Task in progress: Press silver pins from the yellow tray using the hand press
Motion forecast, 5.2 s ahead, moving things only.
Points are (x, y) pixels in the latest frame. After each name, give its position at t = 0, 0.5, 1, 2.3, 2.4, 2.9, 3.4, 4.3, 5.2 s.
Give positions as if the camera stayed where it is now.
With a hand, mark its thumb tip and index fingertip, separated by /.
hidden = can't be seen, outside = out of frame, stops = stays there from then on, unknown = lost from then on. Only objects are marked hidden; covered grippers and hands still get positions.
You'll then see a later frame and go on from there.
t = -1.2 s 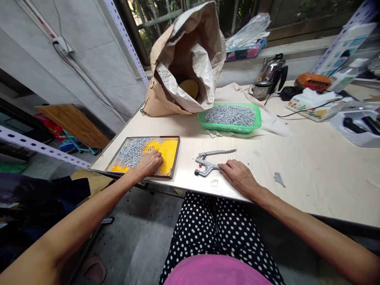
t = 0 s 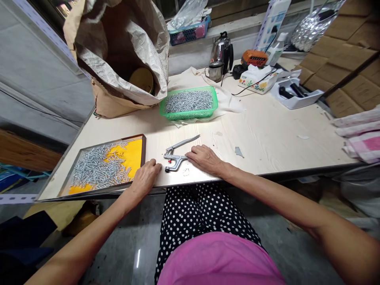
silver hand press pliers: (178, 155) (178, 158) (178, 158) (178, 161) (178, 162) (183, 160) (190, 157) (179, 161) (179, 162)
small silver pin: (155, 163) (166, 163) (171, 168) (171, 173) (171, 174) hidden hidden hidden hidden
left hand: (158, 170)/(159, 171) (168, 161)/(163, 165) (175, 168)/(168, 174) (179, 174)/(169, 178) (179, 174)/(169, 178) (185, 168)/(182, 157) (191, 160)/(189, 158) (207, 177)/(203, 164) (122, 167)/(127, 169)
right hand: (189, 158)/(189, 157) (188, 158)/(189, 159) (185, 162)/(186, 159) (191, 166)/(184, 146) (191, 165)/(185, 147) (192, 166)/(192, 155) (194, 158)/(196, 158) (172, 164)/(171, 164) (188, 121)/(183, 109)

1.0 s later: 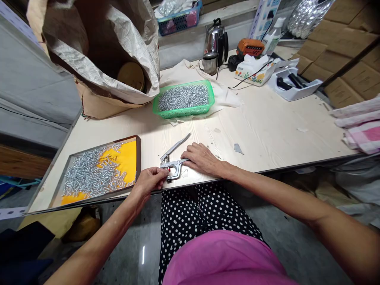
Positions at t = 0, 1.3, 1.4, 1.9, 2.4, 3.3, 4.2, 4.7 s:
silver hand press pliers: (175, 160) (175, 163) (176, 164) (180, 161) (188, 158) (177, 162) stops
left hand: (172, 171)/(166, 177) (177, 177)/(167, 182) (177, 177)/(167, 182) (183, 170)/(179, 158) (189, 160)/(187, 159) (207, 178)/(202, 165) (116, 173)/(123, 174) (117, 170)/(116, 173)
right hand: (183, 163)/(184, 160) (189, 166)/(180, 146) (189, 165)/(182, 147) (191, 167)/(190, 155) (192, 158)/(194, 157) (169, 166)/(168, 166) (183, 119)/(178, 107) (181, 168)/(177, 164)

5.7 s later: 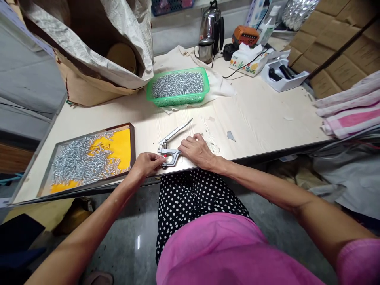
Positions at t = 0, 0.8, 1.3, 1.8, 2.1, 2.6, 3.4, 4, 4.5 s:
silver hand press pliers: (173, 149) (174, 152) (173, 152) (174, 150) (184, 147) (184, 144) (174, 154) stops
left hand: (169, 159)/(164, 165) (175, 161)/(163, 167) (175, 162)/(163, 168) (176, 156)/(174, 148) (185, 155)/(183, 142) (185, 151)/(183, 144) (208, 169)/(201, 154) (110, 159)/(114, 164) (110, 160)/(114, 162)
right hand: (180, 150)/(181, 152) (188, 156)/(176, 133) (188, 154)/(176, 136) (187, 153)/(176, 141) (190, 156)/(189, 139) (189, 150)/(189, 140) (165, 162)/(168, 161) (177, 81)/(175, 75) (183, 157)/(183, 157)

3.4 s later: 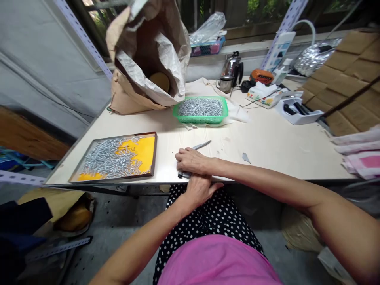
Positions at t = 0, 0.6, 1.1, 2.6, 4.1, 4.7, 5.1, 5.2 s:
silver hand press pliers: (190, 165) (192, 162) (191, 163) (189, 159) (188, 160) (194, 161) (198, 160) (198, 160)
small silver pin: hidden hidden hidden (165, 167) (181, 168) hidden hidden hidden
left hand: (222, 185)/(216, 169) (136, 159)/(137, 164) (134, 160)/(136, 163) (167, 166)/(165, 165) (186, 171)/(178, 171) (197, 170)/(198, 154) (199, 164)/(196, 161) (199, 164)/(195, 161)
right hand: (181, 170)/(184, 171) (205, 104)/(203, 99) (199, 169)/(198, 169) (191, 167)/(192, 166) (198, 168)/(198, 153) (200, 170)/(197, 155) (203, 162)/(205, 161) (203, 162)/(204, 161)

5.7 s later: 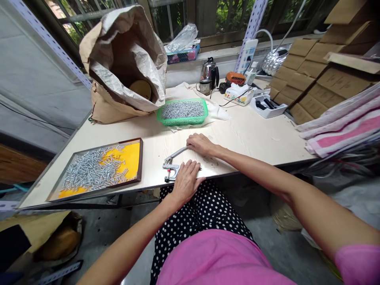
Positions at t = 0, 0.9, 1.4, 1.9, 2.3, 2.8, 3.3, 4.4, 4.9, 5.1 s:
small silver pin: hidden hidden hidden (158, 168) (167, 171) (166, 174) (167, 174) stops
left hand: (203, 178)/(201, 165) (162, 169)/(165, 169) (124, 163)/(123, 166) (158, 168)/(157, 169) (171, 169)/(166, 173) (172, 172)/(165, 176) (174, 174)/(164, 177) (173, 174)/(167, 179) stops
right hand: (189, 146)/(189, 147) (168, 118)/(165, 118) (181, 170)/(182, 169) (185, 166)/(183, 167) (183, 165)/(182, 167) (182, 166)/(182, 167) (184, 166)/(182, 168) (180, 150)/(179, 153) (180, 146)/(178, 148) (183, 150)/(181, 151)

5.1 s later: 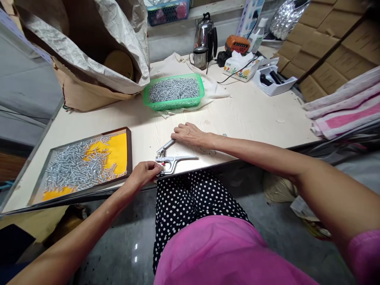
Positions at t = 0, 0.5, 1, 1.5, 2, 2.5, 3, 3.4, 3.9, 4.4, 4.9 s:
silver hand press pliers: (170, 156) (171, 156) (172, 154) (181, 151) (184, 149) (172, 150) (173, 153) (175, 151) (172, 151) stops
left hand: (166, 168)/(162, 172) (169, 168)/(162, 172) (172, 168)/(162, 172) (182, 161)/(182, 147) (183, 152)/(181, 152) (199, 165)/(194, 152) (205, 169)/(194, 154) (208, 172)/(196, 156) (103, 156)/(108, 158) (126, 152)/(129, 153) (149, 163)/(154, 164)
right hand: (176, 139)/(175, 140) (186, 164)/(178, 137) (186, 163)/(185, 142) (187, 163)/(189, 147) (187, 151)/(188, 150) (188, 139)/(181, 130) (163, 157)/(163, 158) (150, 152)/(150, 153) (175, 90)/(173, 77) (182, 155)/(182, 156) (181, 154)/(181, 154)

